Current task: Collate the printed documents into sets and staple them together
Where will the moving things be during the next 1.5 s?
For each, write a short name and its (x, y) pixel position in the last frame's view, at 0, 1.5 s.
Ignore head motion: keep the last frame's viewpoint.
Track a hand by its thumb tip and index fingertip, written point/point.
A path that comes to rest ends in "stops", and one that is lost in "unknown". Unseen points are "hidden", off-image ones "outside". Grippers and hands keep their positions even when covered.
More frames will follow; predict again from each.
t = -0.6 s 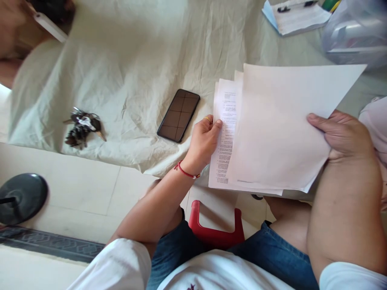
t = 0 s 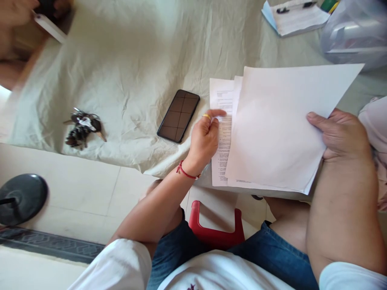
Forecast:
left hand: (221, 120)/(225, 115) (230, 117)/(219, 130)

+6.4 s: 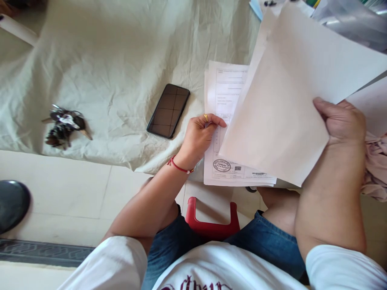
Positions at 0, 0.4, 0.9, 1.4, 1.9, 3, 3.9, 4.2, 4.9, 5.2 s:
sheaf of papers with blank top sheet: (290, 97) (290, 101) (280, 104) (269, 113) (265, 121) (377, 142) (371, 159) (369, 153) (369, 161) (361, 151)
stack of printed documents: (225, 121) (222, 121) (216, 125) (212, 118) (213, 125) (252, 132) stops
left hand: (219, 127)/(224, 127) (219, 127)/(225, 125) (221, 116)/(222, 123) (228, 119)/(218, 125) (226, 113)/(213, 123) (229, 126)/(216, 124) (226, 130)/(227, 122) (227, 132)/(227, 129) stops
right hand: (305, 101)/(316, 94) (302, 105)/(315, 97) (293, 106)/(303, 95) (291, 105)/(297, 94) (289, 112)/(298, 100) (343, 98)/(326, 99) (328, 113)/(309, 96) (338, 110)/(327, 84) (341, 108)/(327, 86) (347, 91)/(334, 85)

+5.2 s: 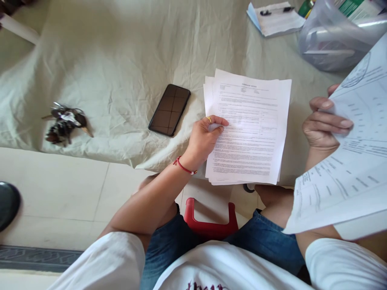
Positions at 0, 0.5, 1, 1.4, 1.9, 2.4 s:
sheaf of papers with blank top sheet: (351, 149) (346, 151) (308, 111) (267, 112) (258, 127) (259, 128)
stack of printed documents: (248, 129) (247, 128) (243, 130) (215, 108) (212, 106) (214, 109)
left hand: (223, 129)/(227, 128) (222, 128)/(227, 127) (222, 129)/(226, 126) (223, 116)/(223, 125) (226, 116)/(215, 126) (227, 115)/(215, 126)
right hand: (336, 93)/(324, 88) (337, 96)/(332, 88) (292, 107)/(293, 109) (285, 109)/(294, 102) (282, 110)/(288, 104) (288, 109)/(291, 108)

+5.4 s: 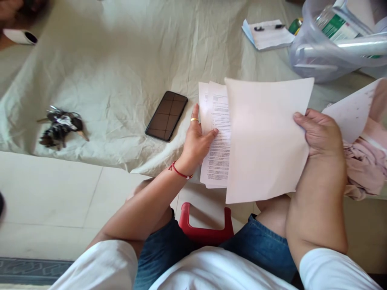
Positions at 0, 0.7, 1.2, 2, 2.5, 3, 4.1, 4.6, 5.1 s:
sheaf of papers with blank top sheet: (266, 139) (260, 135) (255, 136) (250, 136) (245, 142) (242, 139) (294, 60) (278, 81) (282, 83)
right hand: (288, 115)/(293, 116) (281, 114)/(290, 118) (278, 114)/(289, 120) (274, 113)/(287, 122) (277, 112)/(283, 111) (266, 120)/(267, 118) (290, 120)/(300, 96) (263, 127)/(273, 102) (263, 131)/(272, 105)

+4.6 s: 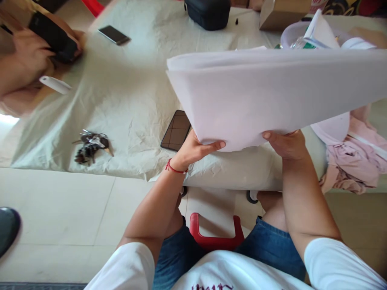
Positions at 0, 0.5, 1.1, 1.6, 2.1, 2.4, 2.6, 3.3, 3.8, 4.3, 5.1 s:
sheaf of papers with blank top sheet: (266, 98) (270, 99) (254, 105) (253, 97) (246, 90) (233, 100) (238, 114) (244, 133) (247, 135) (259, 147) (261, 161)
left hand: (227, 144)/(223, 129) (225, 144)/(223, 131) (222, 146)/(218, 130) (223, 150)/(219, 134) (222, 143)/(218, 137) (223, 138)/(219, 129) (218, 127)/(216, 131) (215, 122)/(215, 131) (220, 125)/(219, 132) (223, 129)/(220, 136) (234, 150)/(231, 157)
right hand: (260, 133)/(266, 113) (261, 137)/(265, 115) (256, 139)/(264, 113) (254, 136)/(257, 115) (256, 129)/(249, 125) (261, 123)/(252, 126) (264, 123)/(259, 131) (271, 121)/(267, 128) (275, 123)/(267, 131) (284, 134)/(277, 139) (281, 140)/(285, 147)

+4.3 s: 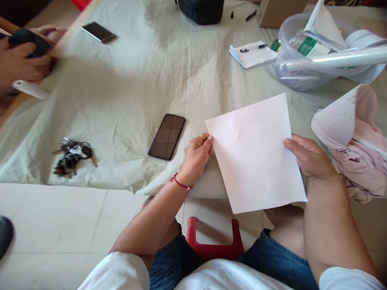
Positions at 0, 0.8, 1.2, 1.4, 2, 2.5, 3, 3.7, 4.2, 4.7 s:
sheaf of papers with blank top sheet: (255, 155) (257, 170) (260, 174) (263, 177) stops
left hand: (215, 135)/(212, 143) (228, 159)/(224, 167) (228, 170)/(228, 177) (230, 174)/(230, 182) (230, 165)/(233, 171) (234, 157)/(229, 156) (226, 156)/(227, 155) (228, 162)/(233, 168) stops
right hand: (282, 140)/(275, 145) (280, 147)/(284, 153) (284, 159)/(283, 164) (287, 164)/(288, 169) (276, 151)/(281, 153) (274, 155)/(277, 156) (273, 153)/(278, 153) (277, 149)/(281, 149) (275, 149)/(280, 149) (277, 147)/(283, 148)

